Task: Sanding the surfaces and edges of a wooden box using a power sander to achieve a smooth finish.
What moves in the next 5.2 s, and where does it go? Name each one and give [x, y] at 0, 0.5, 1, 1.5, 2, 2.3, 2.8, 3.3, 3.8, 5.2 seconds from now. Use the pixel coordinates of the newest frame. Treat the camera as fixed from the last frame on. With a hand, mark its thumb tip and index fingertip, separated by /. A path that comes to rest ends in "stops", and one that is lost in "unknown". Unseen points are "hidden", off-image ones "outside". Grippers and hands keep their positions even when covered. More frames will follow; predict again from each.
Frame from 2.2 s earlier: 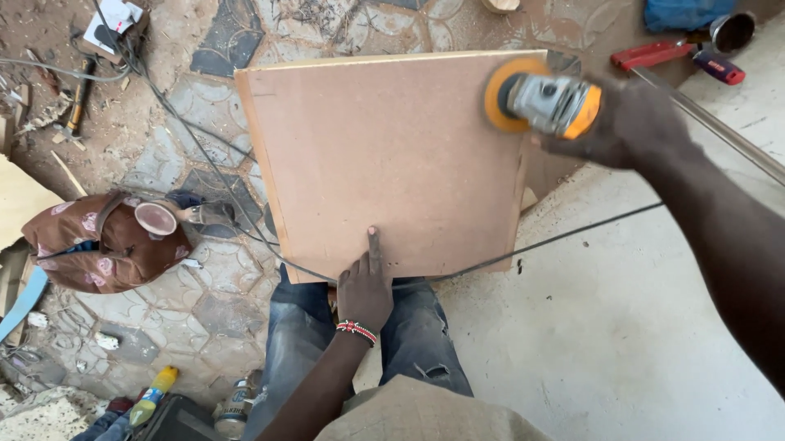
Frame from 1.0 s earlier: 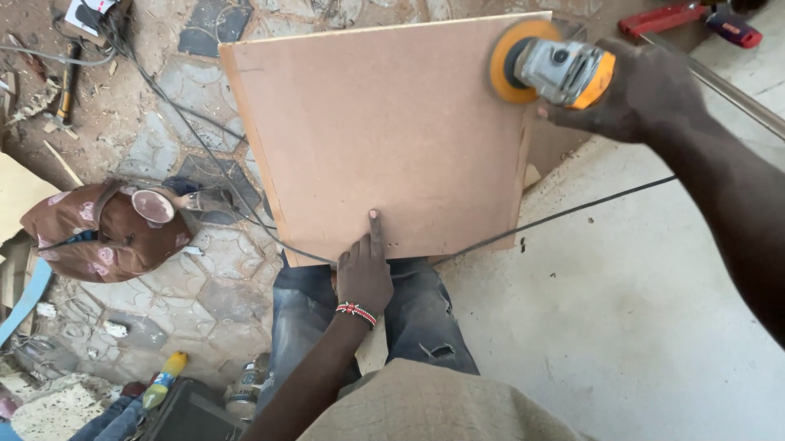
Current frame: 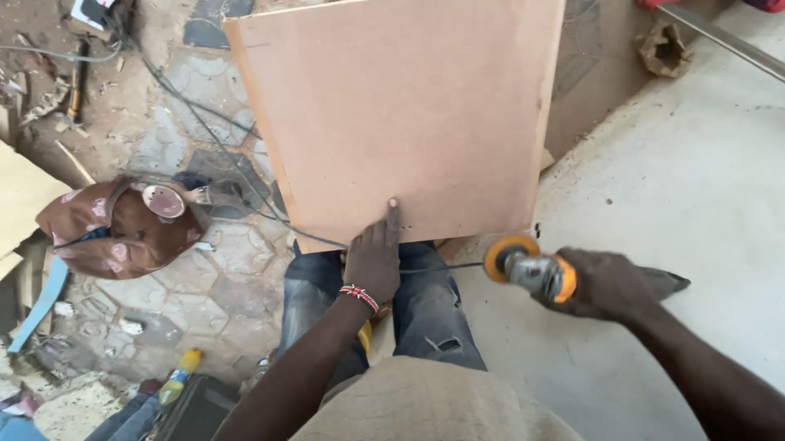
orange and grey power sander: [558, 278] [627, 22] [600, 101] [573, 192] [572, 244] [608, 61] [598, 68] [563, 231] [586, 185] [559, 286]
right hand: [555, 298]/[558, 266] [580, 65]/outside [571, 128]/[612, 68] [552, 213]/[573, 177] [561, 269]/[573, 235] [568, 96]/[608, 48] [563, 103]/[601, 49] [556, 247]/[564, 217] [562, 209]/[585, 175] [556, 307]/[557, 271]

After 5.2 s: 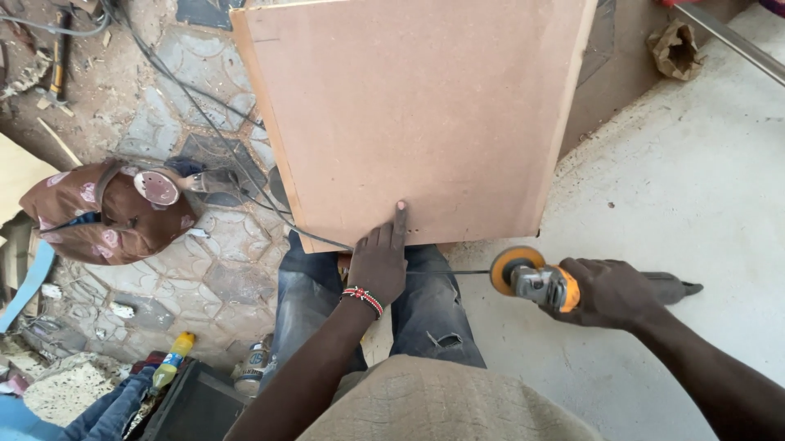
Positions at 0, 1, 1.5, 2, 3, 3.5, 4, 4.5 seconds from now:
orange and grey power sander: [562, 289] [608, 132] [639, 39] [566, 242] [648, 40] [585, 208] [584, 235] [642, 55]
right hand: [558, 310]/[561, 274] [580, 154]/[615, 103] [588, 88]/[633, 13] [555, 261]/[566, 231] [600, 82]/[630, 0] [565, 229]/[587, 191] [564, 254]/[583, 225] [591, 97]/[607, 39]

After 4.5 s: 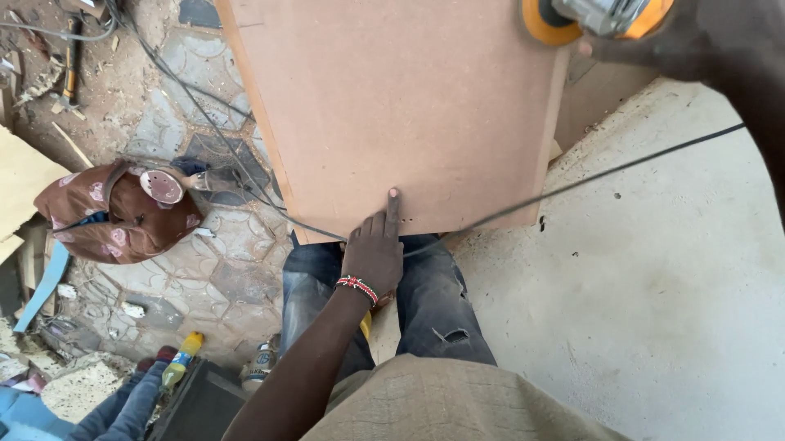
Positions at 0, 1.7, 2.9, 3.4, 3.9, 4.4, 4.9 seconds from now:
orange and grey power sander: [638, 15] [634, 39] [496, 198] [360, 135] [409, 222] [417, 323] [385, 160]
left hand: [398, 243]/[388, 191] [400, 246]/[393, 192] [374, 264]/[339, 229] [374, 303]/[341, 272] [367, 325]/[354, 303] [368, 331]/[360, 317] [363, 332]/[356, 327]
right hand: [586, 64]/[601, 3] [582, 109]/[616, 52] [462, 221]/[493, 184] [343, 168]/[349, 122] [389, 250]/[414, 197] [408, 348]/[422, 304] [365, 184]/[383, 155]

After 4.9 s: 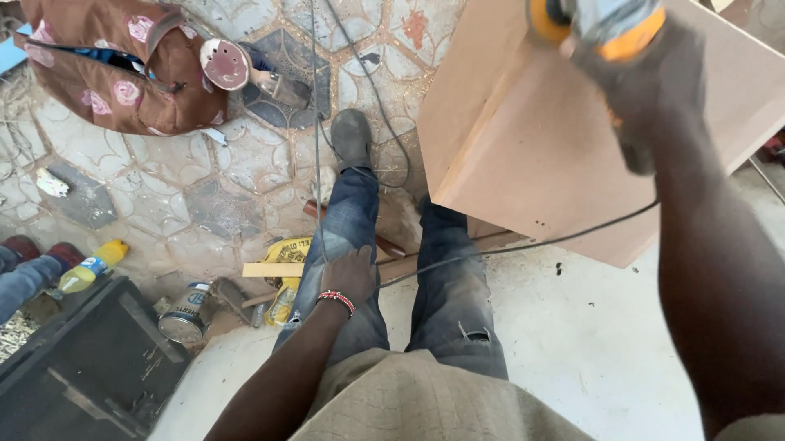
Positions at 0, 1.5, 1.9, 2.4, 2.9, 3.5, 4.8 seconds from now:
orange and grey power sander: [623, 34] [558, 136] outside [778, 66] outside outside outside
left hand: [371, 266]/[363, 259] [432, 201]/[402, 162] [506, 139]/[454, 99] [506, 126]/[442, 96] [501, 126]/[437, 95] [467, 137]/[437, 92] [504, 131]/[446, 102]
right hand: [572, 56]/[616, 32] [529, 130]/[556, 129] outside outside outside outside outside/[781, 37]

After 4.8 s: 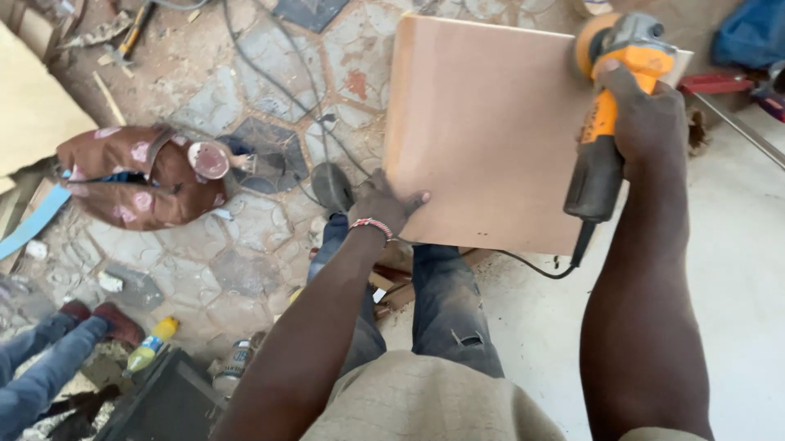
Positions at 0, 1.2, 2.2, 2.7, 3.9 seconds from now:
orange and grey power sander: [618, 100] [434, 158] [436, 202] [438, 140] [433, 178]
left hand: [427, 195]/[378, 179] [409, 307]/[389, 289] [375, 345]/[368, 349] stops
right hand: [612, 69]/[610, 82] [410, 187]/[426, 153] [411, 228]/[431, 190] [410, 163]/[432, 133] [412, 210]/[433, 167]

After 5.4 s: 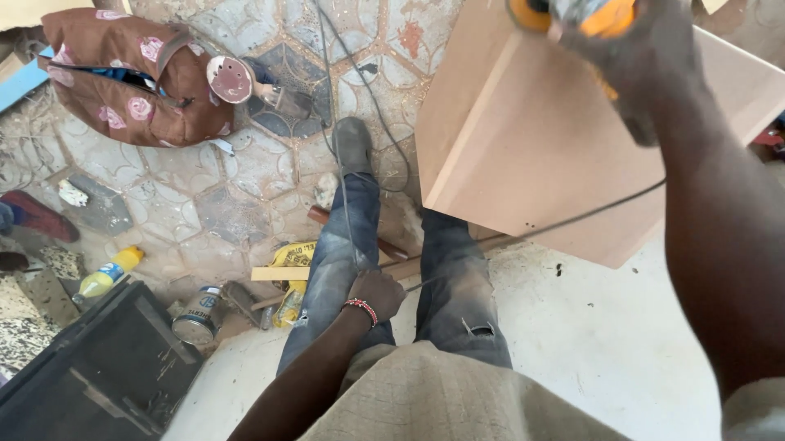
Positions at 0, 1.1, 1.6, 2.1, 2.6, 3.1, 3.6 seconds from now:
orange and grey power sander: [606, 22] [492, 209] [590, 51] [459, 265] [562, 99] [496, 203] [463, 258]
left hand: [402, 290]/[390, 295] [398, 294]/[384, 298] [396, 294]/[389, 298] [403, 292]/[390, 292] [406, 292]/[390, 294] [402, 291]/[387, 294] [366, 283]/[356, 285]
right hand: [557, 43]/[602, 10] [481, 239]/[506, 191] [550, 83]/[584, 47] [450, 295]/[470, 257] [542, 118]/[575, 67] [492, 227]/[515, 174] [450, 299]/[463, 257]

